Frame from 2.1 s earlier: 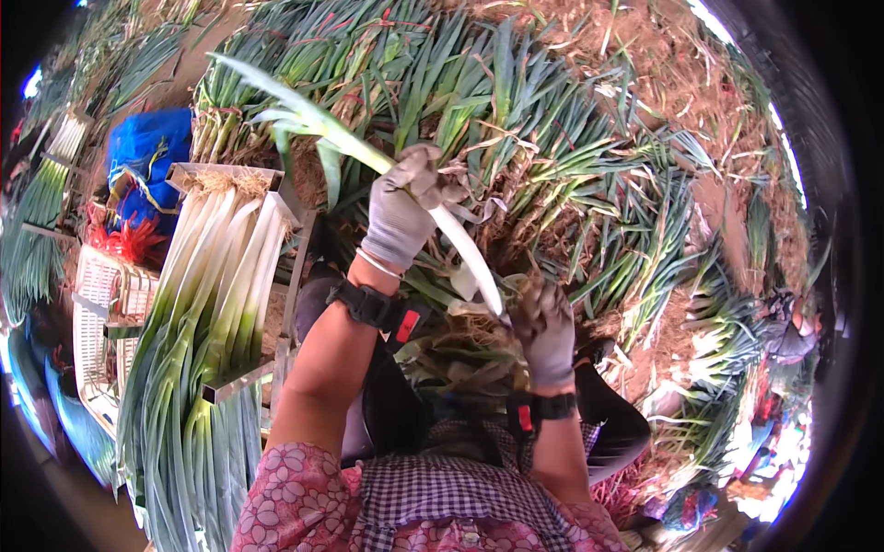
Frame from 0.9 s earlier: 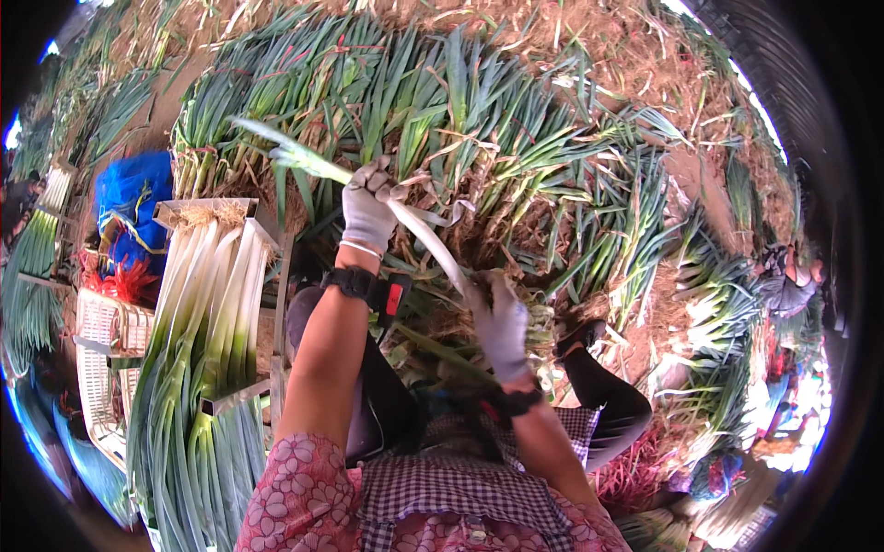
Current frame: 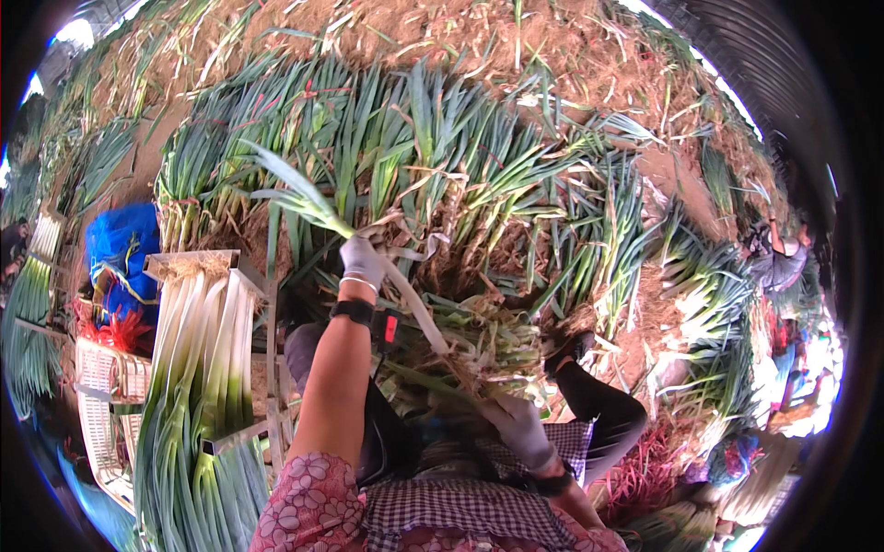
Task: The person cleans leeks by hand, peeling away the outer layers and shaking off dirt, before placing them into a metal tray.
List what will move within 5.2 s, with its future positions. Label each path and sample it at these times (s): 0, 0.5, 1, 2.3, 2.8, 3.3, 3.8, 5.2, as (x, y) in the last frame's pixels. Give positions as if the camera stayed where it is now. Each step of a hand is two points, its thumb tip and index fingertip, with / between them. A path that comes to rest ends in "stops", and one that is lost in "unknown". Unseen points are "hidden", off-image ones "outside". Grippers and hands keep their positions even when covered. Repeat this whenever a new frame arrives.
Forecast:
slender leek with curved white stem: (362, 246) (334, 238) (326, 251) (355, 261) (312, 248) (342, 244) (354, 251) (338, 240)
leek with long straight white stem: hidden hidden (496, 227) (385, 256) (340, 242) (371, 239) (371, 240) (343, 232)
left hand: (373, 225)/(376, 226) (343, 210)/(344, 203) (338, 249)/(336, 241) (380, 243)/(388, 244) (334, 227)/(337, 229) (370, 244)/(373, 231) (380, 235)/(384, 233) (356, 224)/(351, 224)
right hand: (483, 410)/(484, 410) (435, 360)/(439, 335) (469, 278)/(472, 274) (438, 367)/(441, 329) (453, 390)/(453, 385) (403, 308)/(410, 289) (413, 312)/(418, 307) (492, 393)/(495, 398)

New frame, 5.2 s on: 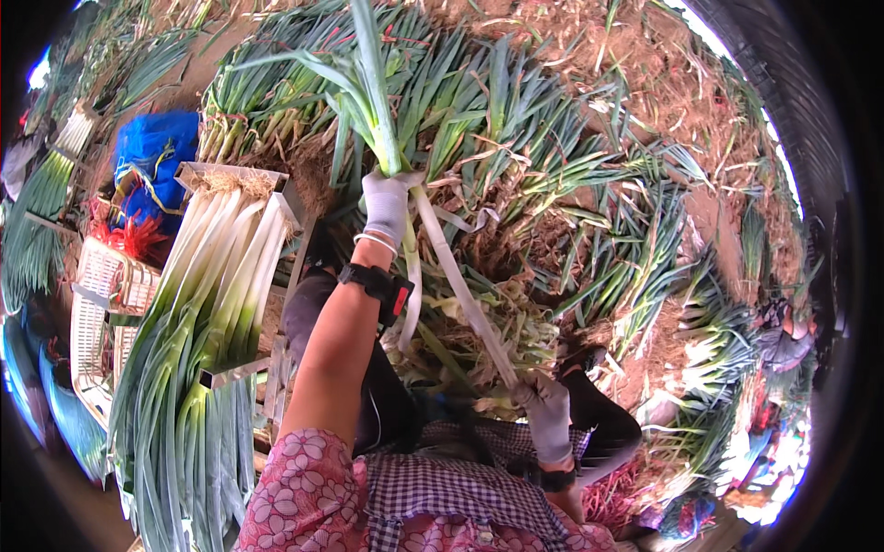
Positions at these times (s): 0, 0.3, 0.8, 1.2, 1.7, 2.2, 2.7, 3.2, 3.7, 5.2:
slender leek with curved white stem: (396, 186) (420, 199) (412, 200) (425, 207) (413, 159) (632, 294) (726, 271) (58, 363) (157, 332) hidden
leek with long straight white stem: (407, 179) (432, 195) (423, 188) (433, 199) (422, 143) (635, 280) (731, 245) (48, 347) (151, 321) hidden
left hand: (420, 175)/(415, 173) (446, 190)/(438, 189) (431, 177)/(424, 174) (445, 196)/(439, 195) (429, 133)/(426, 138) (600, 338)/(605, 317) (666, 250)/(706, 190) (49, 379)/(33, 363) (168, 355)/(162, 312) (457, 286)/(461, 256)
right hand: (515, 384)/(515, 389) (535, 417)/(533, 423) (494, 319)/(524, 275) (515, 370)/(504, 355) (603, 401)/(598, 378) (688, 279)/(672, 257) unknown

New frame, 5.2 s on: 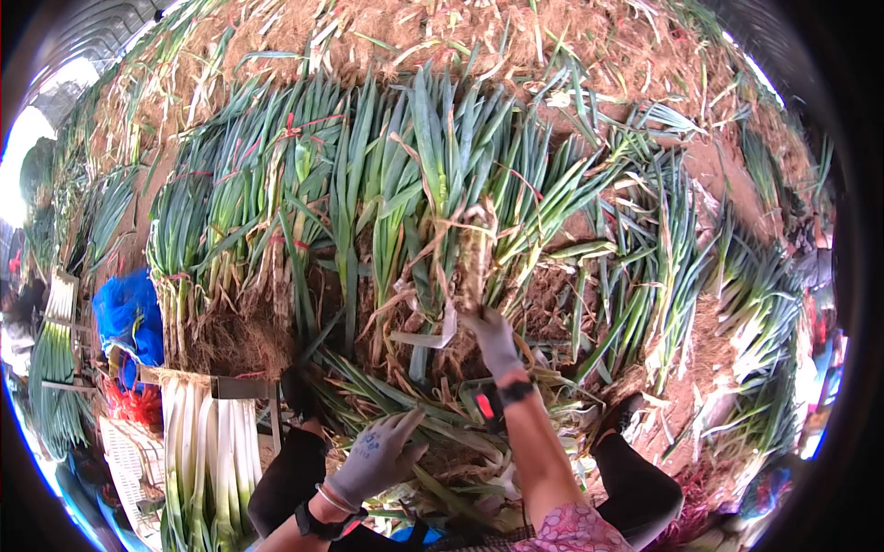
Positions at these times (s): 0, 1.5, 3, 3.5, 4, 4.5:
leafy leek with dirty brown stem: (474, 235) (456, 359) (658, 285) stops
leek with bushy roots: hidden hidden (536, 257) (564, 317) (564, 473) (324, 349)
left hand: (424, 448)/(421, 411) (398, 387)/(415, 359) (407, 442)/(417, 422) (442, 439)/(454, 423) (518, 406)/(546, 396) (347, 384)/(360, 372)
right hand: (464, 321)/(465, 318) outside/(516, 540) (486, 326)/(494, 317) (536, 432)/(533, 426) outside (413, 422)/(432, 381)

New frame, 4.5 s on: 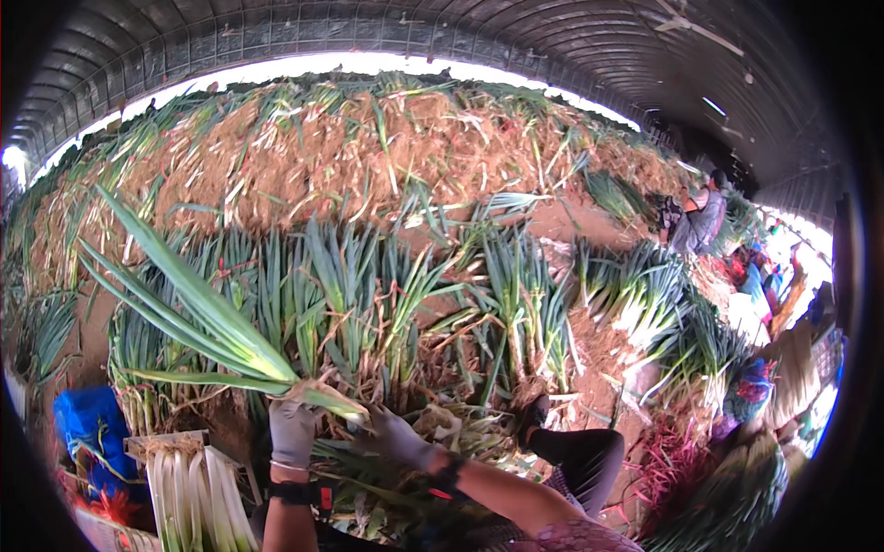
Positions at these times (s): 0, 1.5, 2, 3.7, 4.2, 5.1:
leek with bushy roots: (287, 384) (282, 414) (290, 402) (221, 423) hidden outside
left hand: (306, 391)/(312, 386) (292, 395)/(298, 400) (299, 392)/(306, 400) (213, 433)/(204, 404) unknown
right hand: (356, 433)/(360, 405) (404, 493)/(404, 489) (439, 449)/(437, 428) (513, 312)/(528, 286) (314, 382)/(310, 372) (182, 518)/(161, 502)

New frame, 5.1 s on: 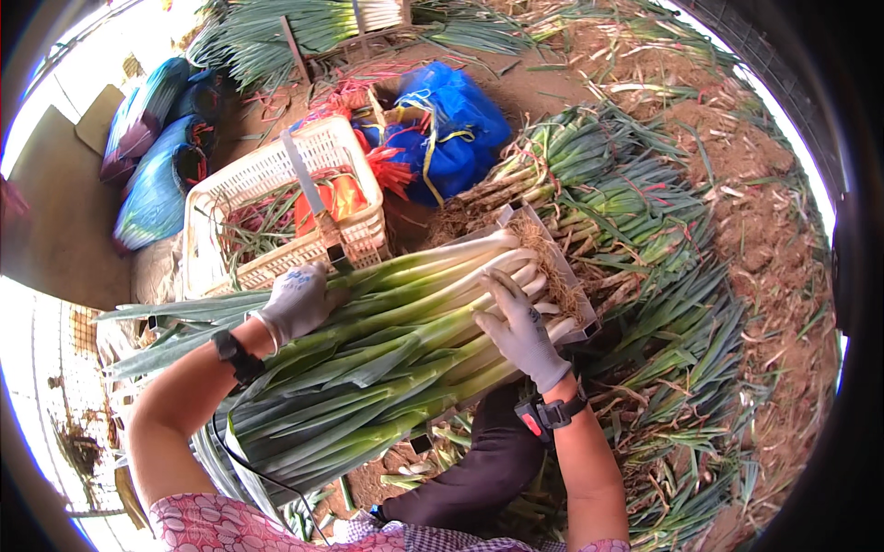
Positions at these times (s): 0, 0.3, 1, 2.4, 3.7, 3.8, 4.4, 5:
left hand: (342, 293)/(320, 281) (346, 294)/(324, 282) (354, 291)/(328, 283) (217, 285)/(207, 281) (618, 476)/(642, 460) (616, 478)/(638, 462) (612, 487)/(628, 470) (615, 485)/(633, 465)
right hand: (481, 314)/(487, 279) (500, 316)/(508, 283) (384, 311)/(392, 266) (374, 309)/(382, 273) (610, 405)/(614, 400) (613, 408)/(618, 403) (649, 400)/(651, 400) (627, 419)/(627, 413)

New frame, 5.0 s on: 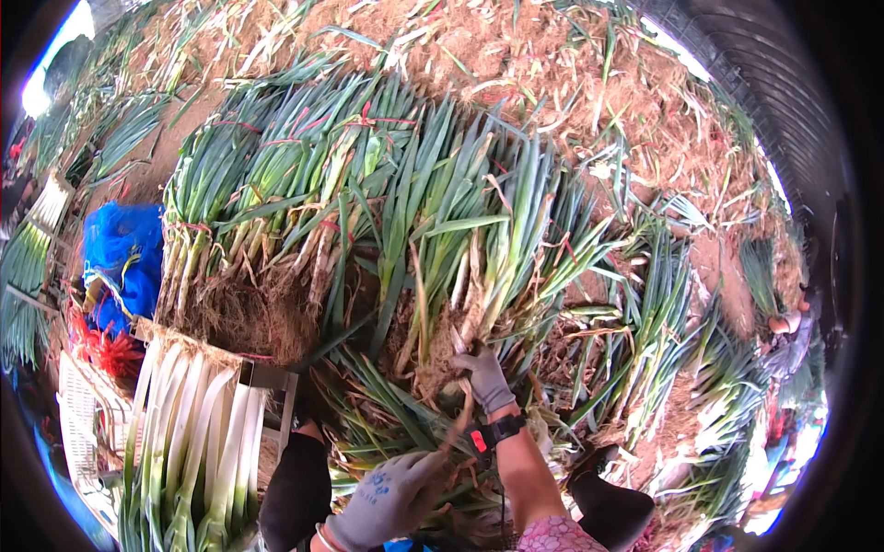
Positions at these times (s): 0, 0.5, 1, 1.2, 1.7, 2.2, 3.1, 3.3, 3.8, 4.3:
large leek with broad fanned leaves: (504, 269) (525, 276) (526, 396) (552, 453) (380, 407) (403, 426) (441, 512) (423, 480) (408, 468) (404, 506)
left hand: (441, 489)/(445, 451) (444, 455)/(438, 433) (450, 429)/(448, 418) (475, 402)/(478, 394) (373, 371)/(383, 349) (388, 378)/(405, 365) (404, 411)/(429, 364) (430, 399)/(443, 380) (424, 398)/(434, 393) (396, 427)/(441, 403)
right hand: (453, 352)/(458, 337) (544, 280)/(527, 258) (516, 470)/(515, 449) (544, 532)/(533, 505) (482, 443)/(491, 425) (466, 408)/(470, 407) (434, 503)/(435, 463) (425, 479)/(441, 451) (433, 449)/(431, 436) (464, 476)/(494, 442)

